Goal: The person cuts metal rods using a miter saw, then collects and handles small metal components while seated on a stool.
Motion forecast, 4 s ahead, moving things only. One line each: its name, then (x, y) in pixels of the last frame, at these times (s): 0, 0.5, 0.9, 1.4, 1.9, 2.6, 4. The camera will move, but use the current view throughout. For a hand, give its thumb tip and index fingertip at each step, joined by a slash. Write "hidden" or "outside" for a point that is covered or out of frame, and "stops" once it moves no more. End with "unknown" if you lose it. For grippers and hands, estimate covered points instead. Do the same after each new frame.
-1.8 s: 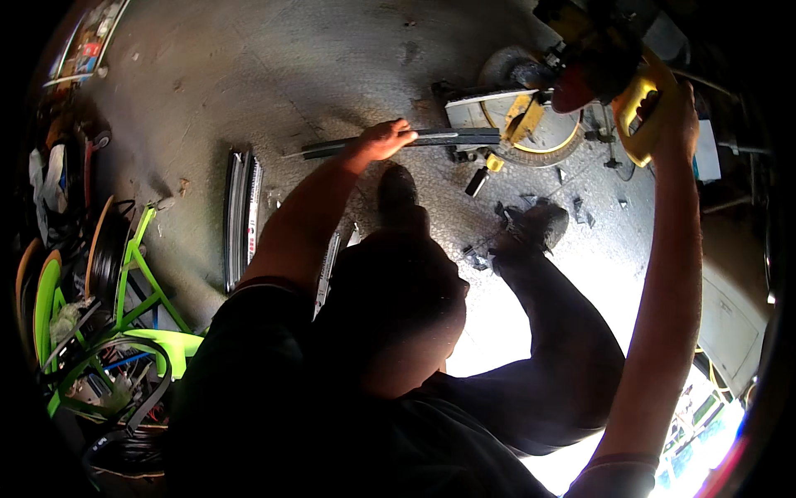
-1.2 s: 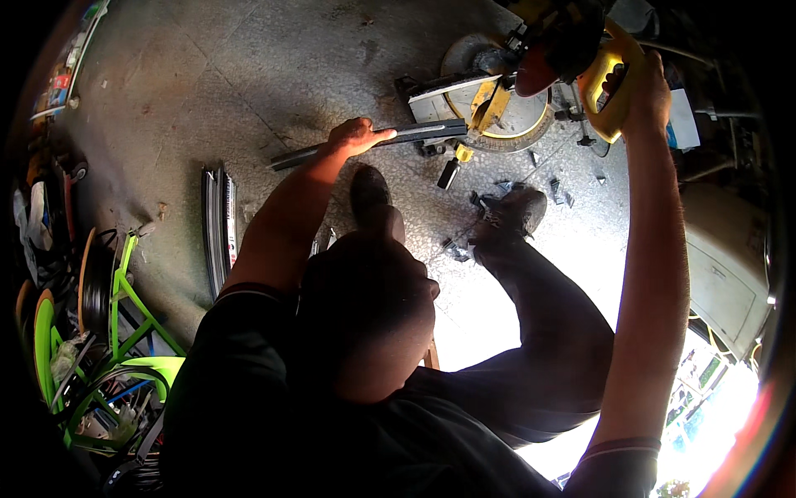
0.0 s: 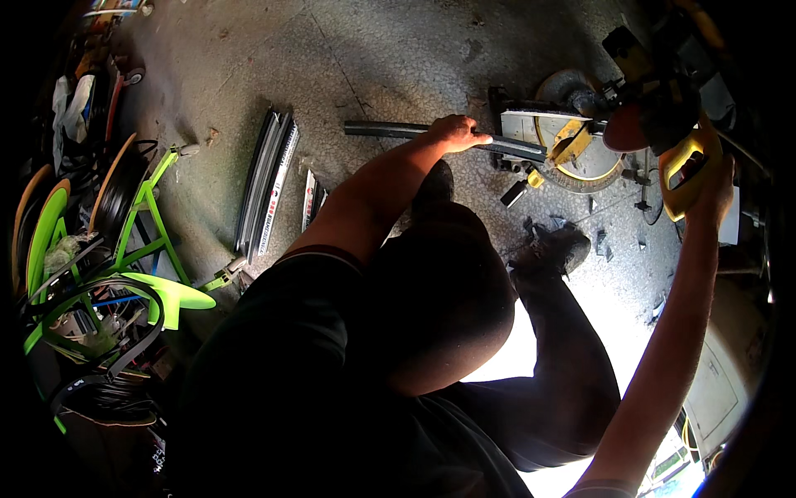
long dark metal profile with white label: (448, 134) (445, 135) (449, 134) (472, 130) (483, 118) (487, 114) (490, 115)
left hand: (490, 142)/(470, 133) (488, 144)/(465, 132) (463, 152)/(457, 123) (490, 145)/(480, 121) (489, 136)/(487, 111) (499, 130)/(490, 107) (515, 133)/(488, 115)

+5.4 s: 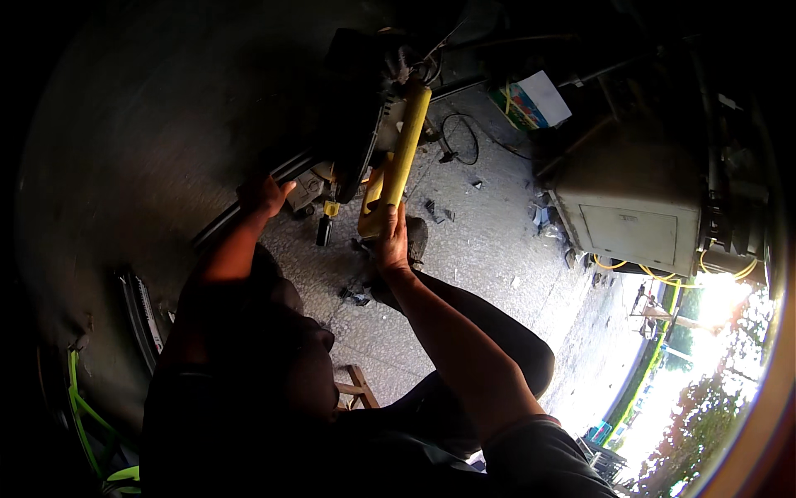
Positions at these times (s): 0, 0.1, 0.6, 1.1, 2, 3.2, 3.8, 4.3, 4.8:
long dark metal profile with white label: (264, 186) (264, 183) (272, 180) (234, 208) (63, 235) (265, 191) (270, 183) stops
miter saw with yellow handle: (376, 131) (374, 131) (400, 93) (405, 72) (401, 85) stops
left hand: (291, 184)/(264, 173) (292, 184)/(267, 171) (294, 182)/(265, 172) (254, 215)/(227, 200) unknown
right hand: (391, 206)/(381, 202) (388, 209)/(379, 203) (454, 109)/(426, 128) (477, 48)/(463, 67) (287, 287)/(321, 245) (506, 215)/(486, 206) (498, 225)/(490, 219) (490, 216)/(476, 211) (508, 126)/(498, 132)

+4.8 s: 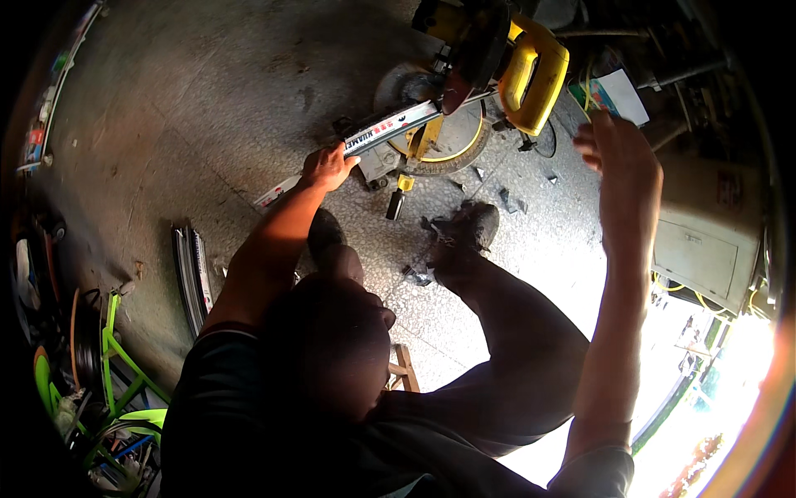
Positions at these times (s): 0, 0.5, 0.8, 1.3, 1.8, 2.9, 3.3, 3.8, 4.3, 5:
long dark metal profile with white label: (347, 148) (343, 150) (342, 150) (338, 150) (340, 149) (342, 151) (305, 192) (205, 313) (171, 315) (185, 405)
miter saw with yellow handle: (485, 60) (485, 60) (482, 61) (464, 107) (462, 112) (475, 82) (474, 67) stops
left hand: (357, 158)/(341, 150) (359, 157)/(343, 150) (361, 157)/(347, 149) (360, 157)/(346, 149) (361, 157)/(345, 150) (359, 157)/(343, 149) (357, 181)/(338, 173) (243, 289)/(232, 290) (207, 303)/(197, 304) (240, 289)/(240, 277)
right hand: (598, 115)/(586, 122) (558, 37)/(535, 41) (559, 58)/(535, 63) (498, 165)/(476, 167) (488, 175)/(471, 173) (526, 115)/(497, 128) (543, 84)/(565, 55) (566, 30)/(554, 44) (576, 40)/(572, 62) (561, 277)/(557, 267)

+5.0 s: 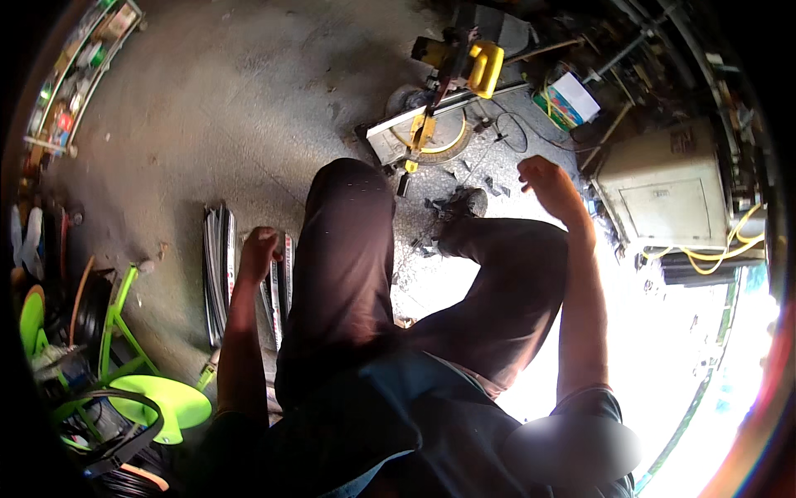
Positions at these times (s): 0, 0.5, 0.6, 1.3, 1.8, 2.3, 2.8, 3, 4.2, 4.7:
left hand: (274, 237)/(274, 232) (310, 151)/(303, 146) (318, 159)/(305, 177) (323, 187)/(316, 171) (320, 161)/(309, 160) (318, 169)/(308, 160) (387, 274)/(378, 264) (379, 289)/(363, 274) (365, 296)/(345, 297) (397, 251)/(393, 256)
right hand: (522, 168)/(521, 172) (559, 246)/(563, 245) (557, 253)/(562, 252) (555, 249)/(559, 248) (556, 252)/(562, 252) (561, 258)/(568, 253) (526, 202)/(531, 188) (506, 197)/(516, 180) (507, 177)/(511, 169) (450, 183)/(450, 179)

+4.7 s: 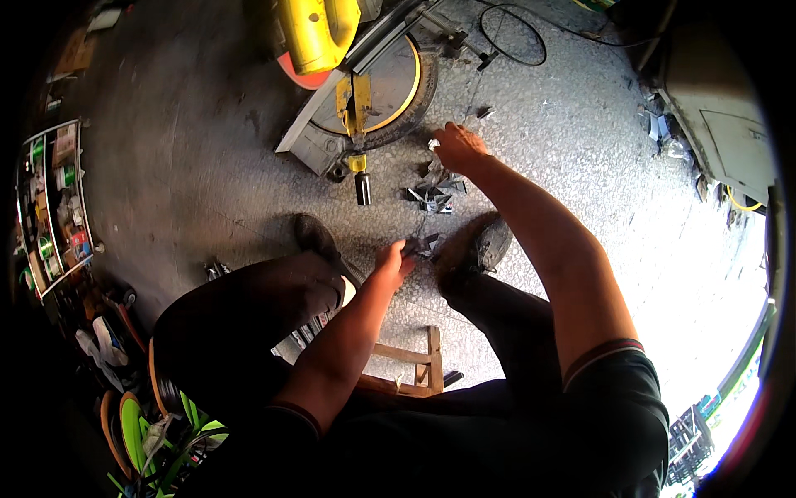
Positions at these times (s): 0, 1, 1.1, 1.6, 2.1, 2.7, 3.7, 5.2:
bunch of small metal offcuts: (434, 194) (427, 189) (427, 188) (410, 199) (400, 218) (388, 227) (361, 239) (364, 237)
left hand: (403, 243)/(404, 245) (416, 182)/(412, 183) (416, 178)/(416, 181) (402, 181)/(422, 186) (403, 200)/(416, 210) (385, 212)/(399, 209) (356, 218)/(370, 218) (356, 216)/(368, 217)
right hand: (440, 146)/(441, 137) (421, 189)/(429, 161) (417, 188)/(427, 165) (409, 204)/(415, 191) (400, 228)/(402, 213) (386, 240)/(395, 220) (424, 258)/(426, 218) (418, 254)/(436, 221)

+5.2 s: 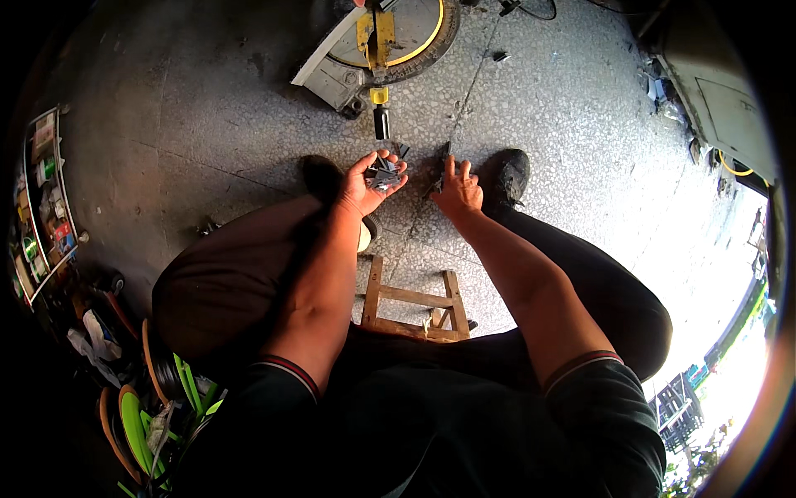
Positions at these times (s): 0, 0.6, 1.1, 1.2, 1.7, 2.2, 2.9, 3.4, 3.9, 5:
bunch of small metal offcuts: (384, 173) (383, 169) (388, 165) (389, 163) (391, 154) (381, 162) (378, 167) (377, 161) (373, 160) (366, 161)
left hand: (372, 153)/(385, 155) (367, 146)/(385, 150) (367, 142)/(389, 146) (369, 140)/(390, 145) (368, 137)/(397, 139) (360, 140)/(383, 142) (355, 145)/(381, 148) (352, 143)/(386, 142) (342, 143)/(374, 137) (331, 142)/(364, 136)
right hand: (433, 195)/(451, 160) (432, 190)/(433, 170) (432, 174)/(437, 160) (424, 169)/(428, 152) (389, 186)/(363, 169) (473, 170)/(475, 168) (455, 173)/(468, 166) (386, 196)/(378, 171) (392, 189)/(385, 174) (451, 162)/(447, 151)

